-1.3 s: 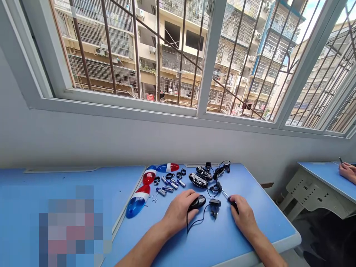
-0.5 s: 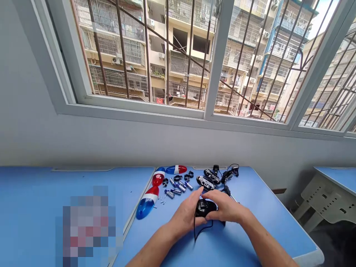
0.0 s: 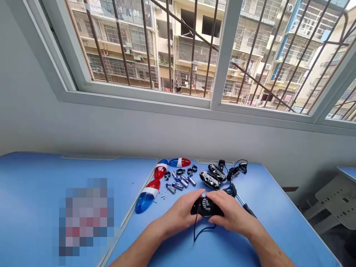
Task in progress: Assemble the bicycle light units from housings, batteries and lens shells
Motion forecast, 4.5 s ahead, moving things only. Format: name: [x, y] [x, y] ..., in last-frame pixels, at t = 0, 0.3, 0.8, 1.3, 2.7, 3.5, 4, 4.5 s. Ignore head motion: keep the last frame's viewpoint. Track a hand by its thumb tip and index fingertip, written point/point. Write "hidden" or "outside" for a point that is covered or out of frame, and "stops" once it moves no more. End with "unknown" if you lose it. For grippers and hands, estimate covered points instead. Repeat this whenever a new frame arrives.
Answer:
black bicycle light housing with wired switch: [206, 207] [207, 207] [207, 208] [207, 208] [222, 191] [221, 191] [217, 194] [204, 200]
red, white and blue lens shell: hidden hidden hidden hidden [189, 185] [187, 184] [186, 180] [183, 172]
left hand: [198, 218]/[208, 195] [200, 217]/[208, 191] [202, 216]/[207, 186] [203, 216]/[208, 191] [185, 192]/[189, 175] [183, 190]/[187, 175] [182, 187]/[185, 171] [180, 180]/[181, 165]
right hand: [212, 219]/[203, 198] [212, 215]/[203, 199] [211, 213]/[203, 200] [211, 213]/[203, 199] [219, 195]/[217, 181] [221, 194]/[219, 179] [219, 198]/[216, 182] [211, 203]/[206, 189]

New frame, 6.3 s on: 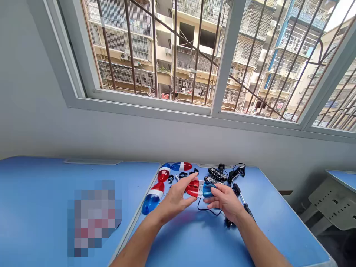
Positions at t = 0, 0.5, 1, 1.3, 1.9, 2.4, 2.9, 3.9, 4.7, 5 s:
red, white and blue lens shell: [200, 189] [203, 191] [201, 190] [202, 189] [204, 197] [205, 189] [199, 186] [190, 162] [199, 164] [199, 165]
left hand: [194, 197]/[198, 174] [194, 188]/[195, 187] [192, 186]/[192, 182] [196, 181]/[192, 184] [203, 209]/[207, 198] [204, 200]/[207, 192] [200, 192]/[200, 187] [191, 167]/[191, 163] [199, 164]/[198, 161] unknown
right hand: [208, 187]/[206, 190] [211, 190]/[209, 193] [213, 191]/[211, 191] [213, 190]/[210, 188] [216, 195]/[212, 188] [217, 190]/[214, 179] [213, 196]/[211, 192] [203, 214]/[195, 215] [199, 221]/[192, 222] [196, 223]/[191, 223]

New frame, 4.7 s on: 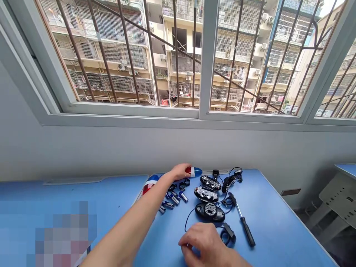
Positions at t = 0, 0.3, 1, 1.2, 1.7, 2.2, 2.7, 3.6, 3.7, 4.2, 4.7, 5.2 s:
black bicycle light housing with wired switch: [210, 212] [210, 212] [210, 212] [210, 212] [210, 212] [206, 210] [201, 212] [196, 214] [195, 213] [189, 224] [190, 224] [189, 219]
right hand: [185, 249]/[177, 250] [183, 250]/[178, 250] [187, 248]/[178, 250] [186, 251]/[179, 256] [220, 198]/[219, 202] [210, 219]/[208, 206] [209, 201]/[212, 215] [203, 202]/[205, 212] [202, 204]/[204, 212] [209, 254]/[206, 230] [213, 210]/[212, 213] [204, 239]/[209, 239]

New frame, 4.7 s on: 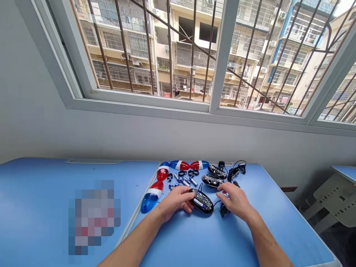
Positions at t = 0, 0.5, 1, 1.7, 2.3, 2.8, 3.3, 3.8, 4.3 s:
black bicycle light housing with wired switch: [201, 201] [200, 198] [203, 200] [203, 198] [205, 196] [204, 196] [205, 196] [206, 190] [202, 188]
left hand: [199, 196]/[196, 199] [197, 191]/[195, 196] [200, 191]/[197, 197] [196, 199]/[196, 200] [169, 177]/[174, 181] [167, 190]/[167, 198] [169, 192]/[168, 198] [206, 207]/[207, 210] [211, 206]/[210, 204]
right hand: [219, 194]/[218, 196] [211, 215]/[216, 216] [206, 210]/[202, 201] [210, 206]/[205, 202] [211, 202]/[208, 203] [210, 203]/[208, 203] [211, 202]/[208, 202] [209, 196]/[209, 199] [206, 194]/[204, 194]

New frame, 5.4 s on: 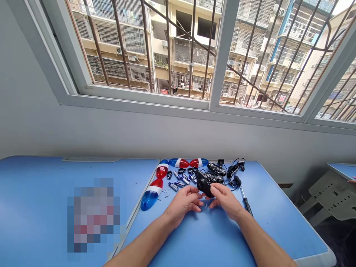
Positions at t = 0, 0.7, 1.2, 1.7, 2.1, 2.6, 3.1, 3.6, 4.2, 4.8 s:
black bicycle light housing with wired switch: [204, 185] [210, 199] [203, 201] [204, 206] [205, 210] [210, 216] [209, 223] [209, 223] [204, 200] [199, 192]
small metal screw: [206, 206] [206, 206] [206, 206] [204, 234] [209, 214] [215, 193] [190, 194] [167, 195] hidden hidden
left hand: [202, 198]/[201, 193] [194, 206]/[214, 188] [197, 212]/[208, 198] [197, 217]/[205, 205] [203, 222]/[206, 211] [208, 228]/[209, 215] [211, 232]/[221, 203] [212, 231]/[222, 205] [203, 212]/[210, 196] [202, 198]/[203, 187]
right hand: [208, 188]/[204, 192] [208, 190]/[206, 202] [214, 193]/[215, 201] [205, 235]/[200, 233] [219, 230]/[216, 237] [220, 201]/[219, 202] [169, 193]/[171, 196] [171, 192]/[171, 196] [211, 169]/[207, 175] [208, 199]/[204, 183]

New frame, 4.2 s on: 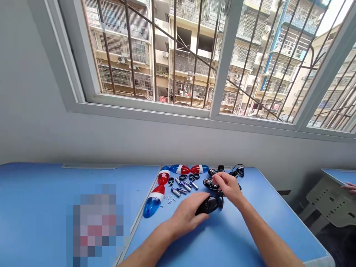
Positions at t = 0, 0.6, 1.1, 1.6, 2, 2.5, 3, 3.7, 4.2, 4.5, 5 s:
black bicycle light housing with wired switch: [206, 205] [202, 198] [202, 204] [207, 208] [207, 212] [197, 192] [202, 196] [208, 204] [205, 207] stops
left hand: [205, 218]/[212, 202] [205, 203]/[205, 192] [206, 189]/[206, 196] [207, 197]/[206, 195] [211, 207]/[214, 198] [199, 186]/[198, 182] [204, 193]/[200, 183] [204, 216]/[208, 197] [198, 216]/[204, 203] stops
right hand: [213, 174]/[209, 180] [211, 204]/[206, 188] [211, 193]/[207, 197] [215, 190]/[213, 197] [213, 192]/[208, 187] [212, 205]/[206, 197] [223, 193]/[222, 194] [211, 214]/[209, 197] [218, 214]/[215, 205] [221, 205]/[218, 203] [214, 215]/[207, 201]

